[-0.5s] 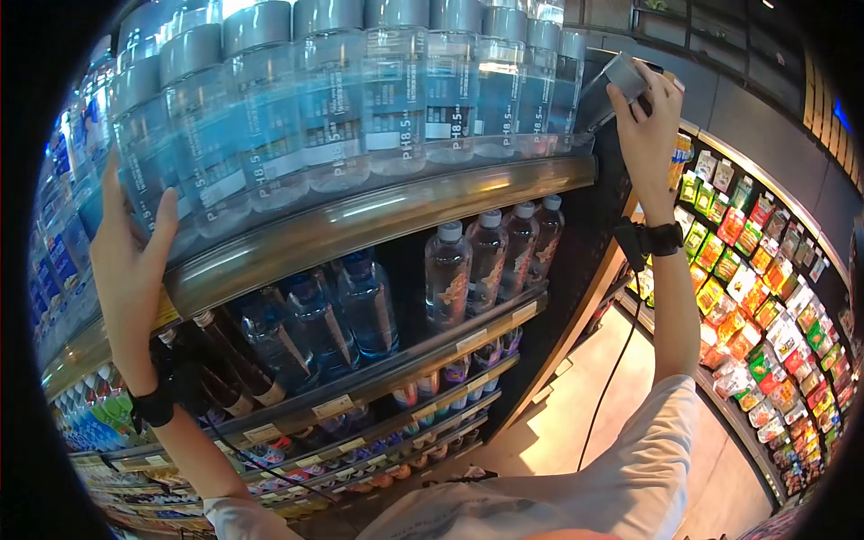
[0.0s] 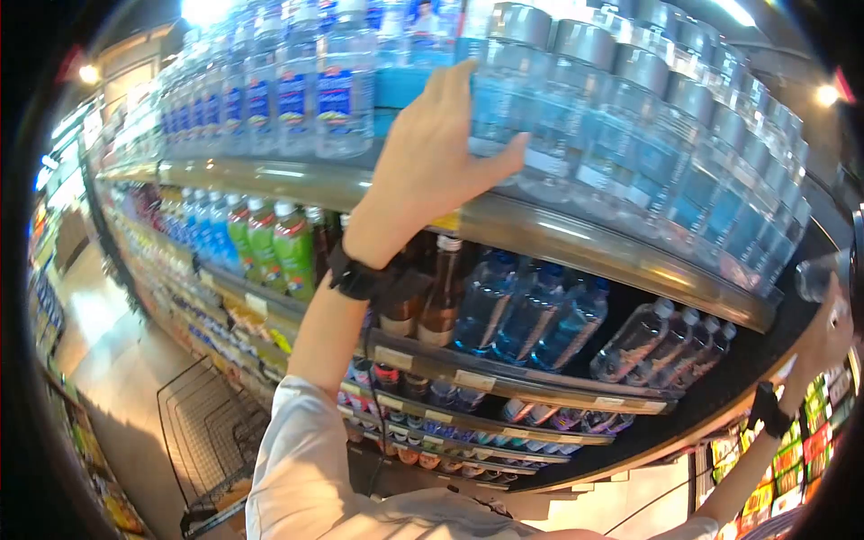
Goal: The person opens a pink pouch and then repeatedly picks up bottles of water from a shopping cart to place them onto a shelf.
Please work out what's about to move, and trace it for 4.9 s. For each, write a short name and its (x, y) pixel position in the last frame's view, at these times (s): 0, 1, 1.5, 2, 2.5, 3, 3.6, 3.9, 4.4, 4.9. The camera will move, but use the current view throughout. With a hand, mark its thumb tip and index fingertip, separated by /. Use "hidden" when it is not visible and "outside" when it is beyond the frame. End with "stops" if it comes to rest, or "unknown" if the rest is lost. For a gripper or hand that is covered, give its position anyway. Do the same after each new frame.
clear water bottle with silver cap: (818, 278) (285, 137) (410, 57) (439, 86) (448, 79) (456, 85) (460, 83) stops
left hand: (520, 138)/(478, 58) (388, 202)/(295, 123) (438, 88)/(378, 32) (465, 124)/(414, 60) (456, 120)/(416, 57) (464, 118)/(416, 52) (470, 120)/(424, 58) (461, 124)/(411, 72) (473, 124)/(419, 77) (471, 128)/(422, 77)
right hand: (836, 280)/(856, 269) (528, 391)/(580, 299) (627, 444)/(682, 366) (793, 260)/(816, 248) (776, 261)/(785, 257) (776, 261)/(786, 261) (776, 272)/(781, 268) stops

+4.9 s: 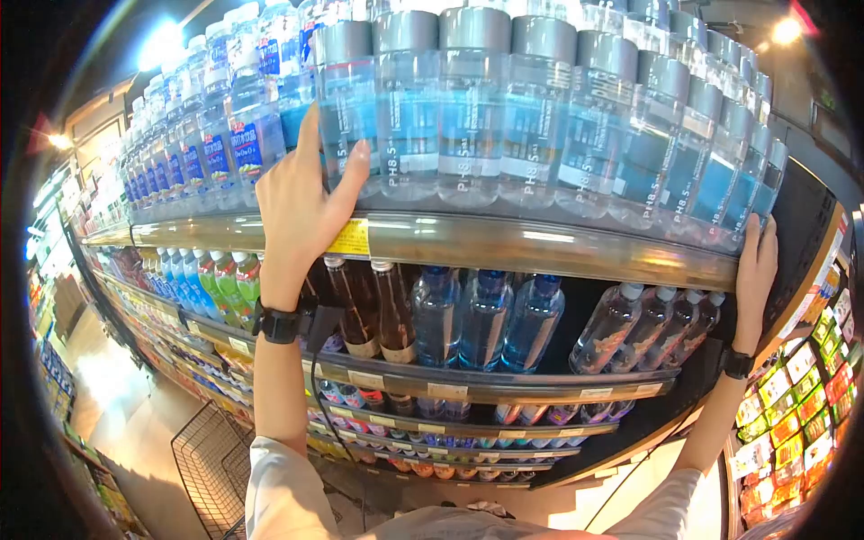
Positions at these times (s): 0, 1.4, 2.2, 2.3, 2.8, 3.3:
left hand: (364, 149)/(315, 111) (325, 147)/(294, 127) (391, 324)/(357, 260) (386, 409)/(367, 360) (345, 538)/(346, 529) unknown
right hand: (756, 220)/(763, 215) (756, 228)/(774, 220) (732, 353)/(752, 321) (691, 419)/(707, 392) (665, 500)/(674, 481) (682, 504)/(689, 490)

